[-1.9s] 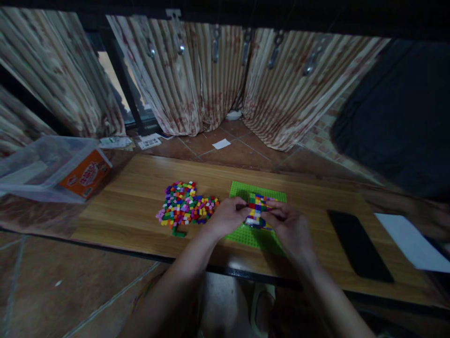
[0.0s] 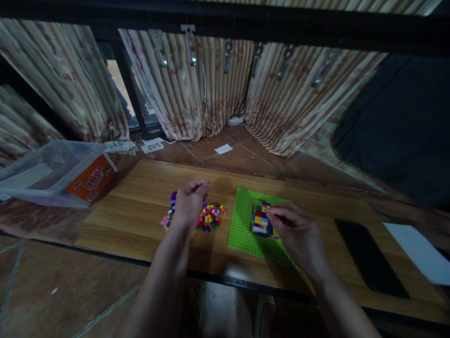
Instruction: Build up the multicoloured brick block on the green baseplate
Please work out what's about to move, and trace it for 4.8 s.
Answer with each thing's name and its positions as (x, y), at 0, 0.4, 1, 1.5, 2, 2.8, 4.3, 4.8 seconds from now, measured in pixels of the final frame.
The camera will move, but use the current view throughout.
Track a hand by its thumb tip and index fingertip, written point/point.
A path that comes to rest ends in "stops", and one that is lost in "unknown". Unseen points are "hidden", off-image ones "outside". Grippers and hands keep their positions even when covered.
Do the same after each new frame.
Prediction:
left hand: (213, 184)/(211, 184) (243, 200)/(243, 201) (242, 200)/(243, 203) (243, 203)/(245, 205) (243, 204)/(245, 206) (245, 205)/(247, 206) (193, 179)/(192, 181) (171, 179)/(170, 178)
right hand: (270, 216)/(264, 216) (276, 221)/(267, 214) (276, 222)/(265, 212) (276, 222)/(267, 211) (276, 216)/(275, 212) (275, 215)/(274, 216) (222, 217)/(214, 218) (223, 220)/(216, 220)

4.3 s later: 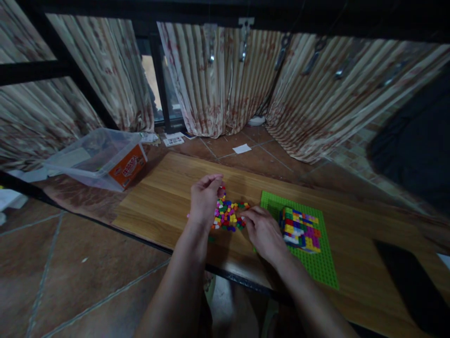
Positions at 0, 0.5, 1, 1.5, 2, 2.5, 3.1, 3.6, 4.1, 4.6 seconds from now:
small white brick: hidden (244, 219) (243, 222) (244, 217) (271, 228) (307, 234) (303, 233) hidden hidden hidden
left hand: (226, 176)/(223, 178) (206, 174)/(203, 172) (186, 173)/(183, 170) (190, 173)/(188, 171) (240, 186)/(236, 184) (283, 216)/(285, 213) (290, 222)/(287, 215) (301, 229)/(285, 208) (298, 228)/(287, 208) (266, 190)/(257, 185)
right hand: (246, 218)/(237, 218) (248, 221)/(240, 219) (247, 223)/(240, 223) (247, 220)/(239, 219) (277, 232)/(269, 228) (312, 236)/(305, 233) (310, 235)/(303, 233) (312, 236)/(307, 230) (311, 236)/(307, 230) (312, 230)/(308, 227)

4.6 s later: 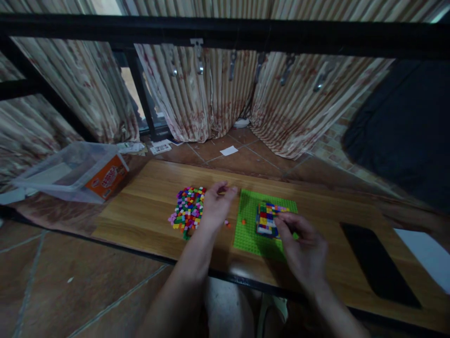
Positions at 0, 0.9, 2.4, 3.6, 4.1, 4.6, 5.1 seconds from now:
small pink brick: hidden (182, 218) (205, 214) (283, 218) (286, 219) (285, 218) hidden
left hand: (238, 188)/(231, 184) (136, 181)/(134, 181) (153, 177)/(151, 175) (264, 211)/(265, 206) (280, 218)/(260, 197) (278, 220)/(259, 196) (266, 195)/(247, 185)
right hand: (278, 220)/(277, 218) (185, 219)/(182, 218) (208, 214)/(205, 213) (290, 221)/(280, 217) (294, 220)/(284, 217) (292, 220)/(283, 217) (309, 218)/(302, 213)

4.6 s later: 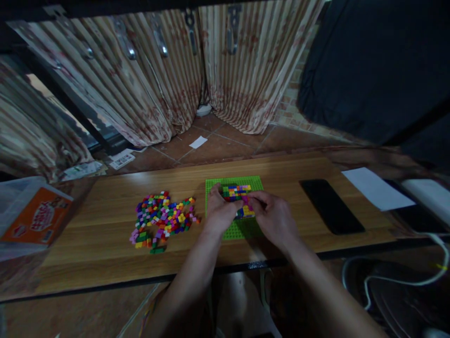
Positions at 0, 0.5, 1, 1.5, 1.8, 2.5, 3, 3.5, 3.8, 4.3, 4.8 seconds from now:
small dark green brick: hidden hidden hidden hidden hidden (171, 231) (195, 206) (236, 199) (248, 203) (242, 201) (241, 200)
left hand: (243, 202)/(223, 184) (219, 183)/(204, 178) (147, 182)/(147, 184) (101, 197)/(99, 200) (89, 205)/(85, 207) (121, 197)/(123, 203) (195, 202)/(197, 212) (219, 206)/(217, 210) (221, 200)/(221, 201) stops
right hand: (251, 199)/(245, 198) (260, 193)/(256, 190) (212, 227)/(204, 225) (188, 240)/(182, 243) (161, 262)/(156, 263) (175, 231)/(171, 232) (196, 210)/(194, 208) (237, 202)/(236, 201) (252, 204)/(246, 202) (246, 203)/(242, 204) (247, 204)/(241, 202)

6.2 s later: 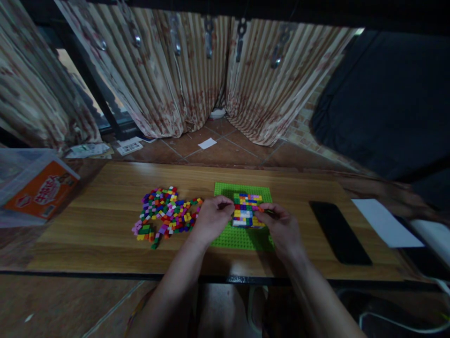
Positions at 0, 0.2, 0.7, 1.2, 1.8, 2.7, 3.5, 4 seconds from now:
left hand: (235, 207)/(237, 209) (234, 207)/(236, 209) (244, 204)/(243, 205) (265, 206)/(260, 209) (240, 197)/(239, 198) (232, 202)/(235, 203) (235, 205)/(236, 204) (231, 198)/(234, 201)
right hand: (255, 210)/(260, 208) (254, 210)/(260, 208) (269, 205)/(269, 202) (262, 213)/(258, 208) (264, 213)/(260, 211) (266, 211)/(261, 210) (257, 209)/(261, 211) (266, 205)/(267, 210)

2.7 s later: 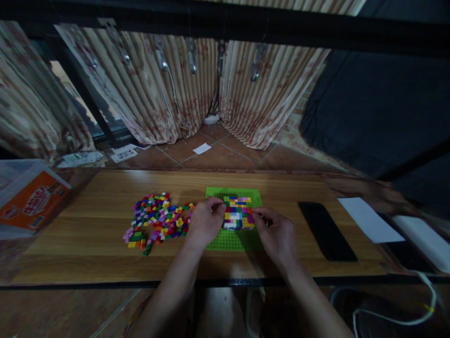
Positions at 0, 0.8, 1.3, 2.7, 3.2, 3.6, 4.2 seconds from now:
small teal brick: hidden hidden hidden hidden (202, 220) (254, 211) (243, 215)
left hand: (223, 206)/(226, 207) (225, 209)/(228, 208) (221, 202)/(224, 204) (160, 190)/(161, 188) (192, 196)/(192, 197) (214, 208)/(217, 209) (226, 215)/(228, 214)
right hand: (255, 213)/(251, 212) (246, 211)/(251, 213) (253, 208)/(256, 212) (184, 231)/(181, 234) (203, 216)/(202, 219) (255, 209)/(253, 211) (247, 215)/(242, 217)

